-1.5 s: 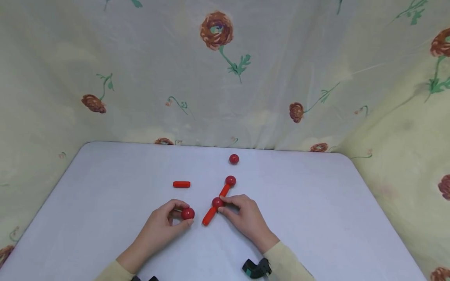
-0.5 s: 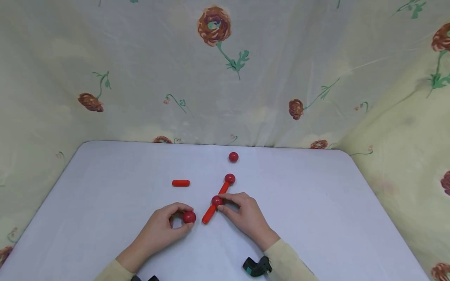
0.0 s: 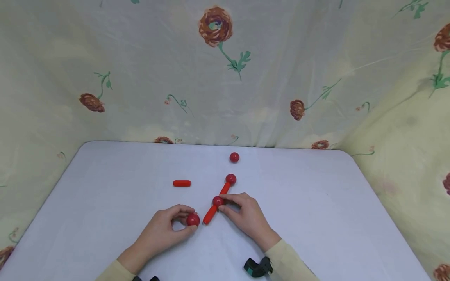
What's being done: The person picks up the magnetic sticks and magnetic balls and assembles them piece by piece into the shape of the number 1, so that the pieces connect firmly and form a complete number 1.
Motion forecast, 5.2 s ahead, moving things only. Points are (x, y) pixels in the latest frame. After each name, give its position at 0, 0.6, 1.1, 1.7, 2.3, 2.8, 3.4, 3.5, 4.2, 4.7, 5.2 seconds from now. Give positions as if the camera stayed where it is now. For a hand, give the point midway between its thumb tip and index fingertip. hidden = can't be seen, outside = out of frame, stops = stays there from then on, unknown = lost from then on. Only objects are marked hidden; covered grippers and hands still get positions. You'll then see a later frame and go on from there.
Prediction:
red magnetic ball: (193, 220) (195, 224) (198, 227) stops
left hand: (203, 216) (204, 219) (207, 224) (209, 225) (209, 225) (209, 225) (209, 222) (209, 218) (212, 178) (222, 165) (232, 155)

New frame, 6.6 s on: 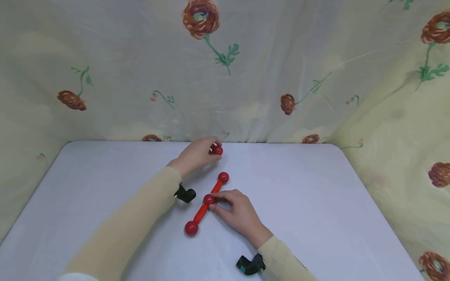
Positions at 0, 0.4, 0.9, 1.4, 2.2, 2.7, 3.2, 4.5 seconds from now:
red magnetic ball: (218, 151) (206, 156) (194, 170) (191, 174) (194, 176) stops
red magnetic stick: (172, 183) (172, 183) (172, 183) (172, 183) (172, 183) (172, 183) (167, 186) (160, 226)
left hand: (225, 152) (215, 157) (203, 170) (201, 174) (190, 174) (181, 181) (177, 185) (174, 220)

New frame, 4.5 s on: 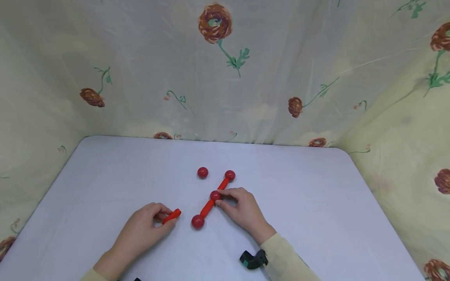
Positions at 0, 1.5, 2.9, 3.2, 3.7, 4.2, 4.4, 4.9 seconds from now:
red magnetic ball-and-stick chain: (216, 195) (216, 195) (221, 188) (223, 183) (229, 178) (233, 175) stops
red magnetic ball: (198, 222) (198, 222) (204, 210) (207, 205) (214, 198) (218, 194) stops
red magnetic stick: (172, 216) (186, 233) (192, 222) (196, 215) (203, 208) (208, 204) stops
left hand: (182, 213) (194, 230) (201, 219) (204, 213) (211, 205) (215, 201) stops

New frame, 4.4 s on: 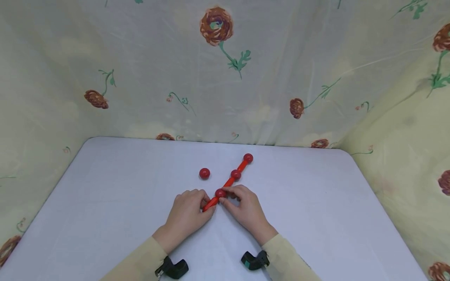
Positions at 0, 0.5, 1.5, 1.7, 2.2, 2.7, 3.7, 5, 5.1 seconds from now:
red magnetic ball: (205, 173) (205, 173) (205, 173) (204, 173) (196, 179) (186, 189) (188, 202) (198, 213) (199, 214)
left hand: (218, 201) (219, 199) (212, 170) (212, 172) (205, 177) (196, 186) (197, 197) (206, 211) (207, 211)

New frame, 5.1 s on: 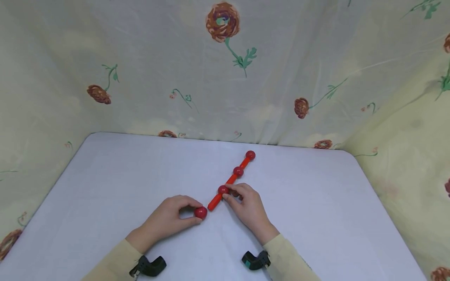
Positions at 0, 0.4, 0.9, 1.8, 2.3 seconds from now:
red magnetic ball-and-stick chain: (238, 172) (238, 172) (237, 172) (235, 171) (226, 172)
red magnetic ball: (201, 212) (203, 213) (204, 214) (204, 217) (208, 225)
left hand: (209, 210) (212, 210) (212, 212) (212, 214) (214, 221)

